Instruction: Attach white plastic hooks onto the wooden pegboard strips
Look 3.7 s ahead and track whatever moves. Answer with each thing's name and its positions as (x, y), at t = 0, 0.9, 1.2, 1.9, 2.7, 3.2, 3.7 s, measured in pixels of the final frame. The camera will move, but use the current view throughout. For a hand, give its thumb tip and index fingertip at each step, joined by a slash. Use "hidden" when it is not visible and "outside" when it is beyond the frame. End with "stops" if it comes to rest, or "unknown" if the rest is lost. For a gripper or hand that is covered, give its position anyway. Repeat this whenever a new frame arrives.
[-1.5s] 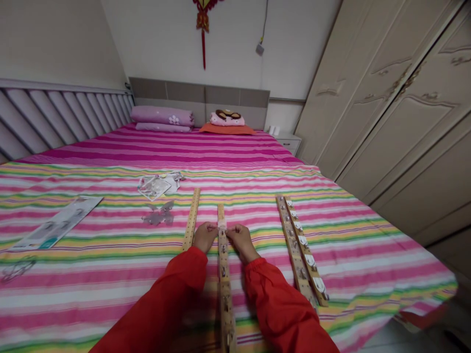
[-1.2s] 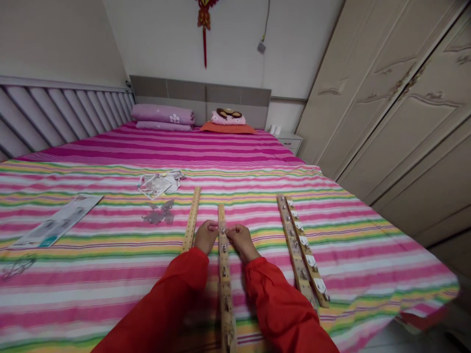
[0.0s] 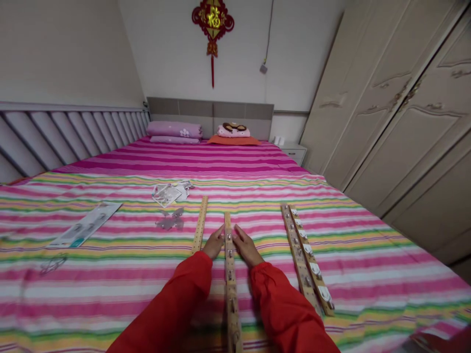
clear adhesive hook: hidden (175, 225) (181, 231) (215, 237) (227, 243) (229, 224) (228, 221)
left hand: (228, 234)/(228, 226) (182, 226)/(179, 228) (186, 231)/(185, 230) (208, 244)/(211, 243) (225, 240)/(224, 239) (229, 220)/(225, 220) (226, 221)/(225, 222)
right hand: (233, 235)/(233, 225) (235, 234)/(234, 228) (236, 234)/(234, 229) (227, 245)/(228, 252) (230, 242)/(234, 245) (232, 220)/(233, 219) (231, 220)/(228, 218)

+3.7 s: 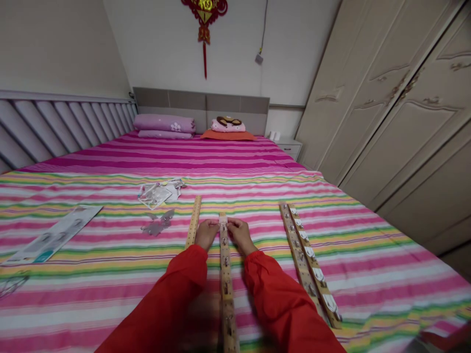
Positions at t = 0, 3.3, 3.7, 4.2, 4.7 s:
clear adhesive hook: (223, 225) (224, 239) stops
clear adhesive hook: hidden (153, 232) (147, 234) (162, 232) (214, 235)
left hand: (221, 224)/(220, 225) (159, 236)/(156, 229) (148, 233)/(148, 231) (158, 233)/(156, 232) (216, 225)/(212, 226)
right hand: (226, 224)/(222, 220) (228, 235)/(225, 240) (229, 234)/(226, 239) (231, 233)/(229, 236) (235, 234)/(232, 233)

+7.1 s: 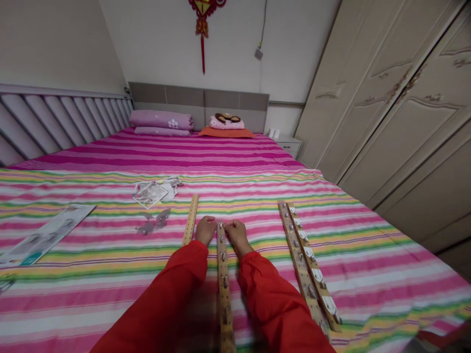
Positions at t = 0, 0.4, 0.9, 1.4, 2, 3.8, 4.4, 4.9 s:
wooden strip with clear hooks: (224, 279) (224, 279) (224, 279) (224, 279) (224, 279) (224, 279) (246, 278) (271, 276)
left hand: (218, 223)/(216, 218) (219, 226)/(218, 220) (221, 228)/(221, 223) (220, 229)/(223, 224) (221, 226)/(222, 221) (151, 256)/(152, 251) (148, 269)/(152, 263) (149, 271)/(152, 266)
right hand: (223, 223)/(226, 226) (223, 224)/(225, 223) (219, 224)/(218, 222) (222, 226)/(218, 226) unknown

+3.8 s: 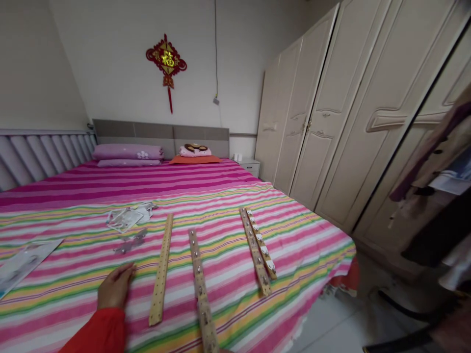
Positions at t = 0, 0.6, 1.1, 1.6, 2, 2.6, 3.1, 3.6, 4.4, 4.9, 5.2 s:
wooden strip with clear hooks: (199, 278) (217, 266) (232, 256) (241, 249) stops
left hand: (134, 267)/(134, 264) (131, 281)/(133, 278) stops

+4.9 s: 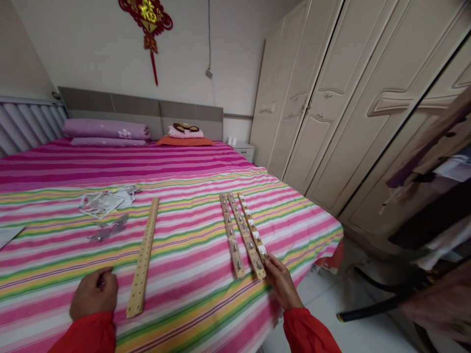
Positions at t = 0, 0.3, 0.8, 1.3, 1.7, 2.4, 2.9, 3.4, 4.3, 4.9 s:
bare wooden pegboard strip: (146, 251) (146, 251) (146, 251) (146, 251) (148, 253) (157, 241) stops
clear adhesive hook: hidden hidden hidden hidden hidden hidden hidden (101, 241) (130, 268) (154, 256)
right hand: (265, 259)/(264, 250) (267, 259)/(265, 250) (273, 261)/(273, 254) (242, 264)/(243, 261) (195, 280)/(196, 283) (171, 270)/(170, 275) (168, 265)/(165, 270) (168, 267)/(165, 272) (144, 268)/(128, 268) (157, 255)/(151, 256)

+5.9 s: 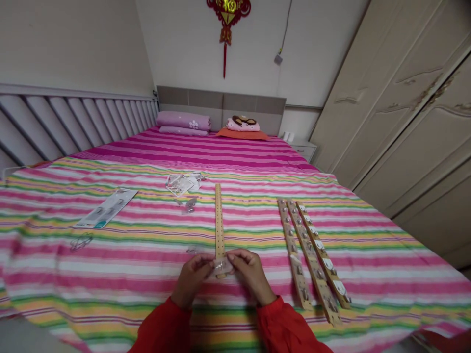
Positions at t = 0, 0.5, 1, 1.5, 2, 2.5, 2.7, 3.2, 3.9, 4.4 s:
left hand: (216, 262)/(214, 259) (216, 247)/(216, 248) (218, 265)/(218, 257) (218, 267)/(219, 252) (218, 265)/(222, 252) (219, 264)/(221, 250) (220, 266)/(220, 250) (215, 260)/(217, 249) (219, 259)/(218, 259) (219, 256)/(216, 257)
right hand: (229, 256)/(227, 255) (227, 261)/(228, 261) (228, 259)/(229, 262) (227, 258)/(228, 262) (223, 259)/(228, 263) (223, 262)/(227, 270) (224, 262)/(228, 269) (227, 260)/(231, 263) (225, 247)/(224, 246) (229, 251)/(224, 257)

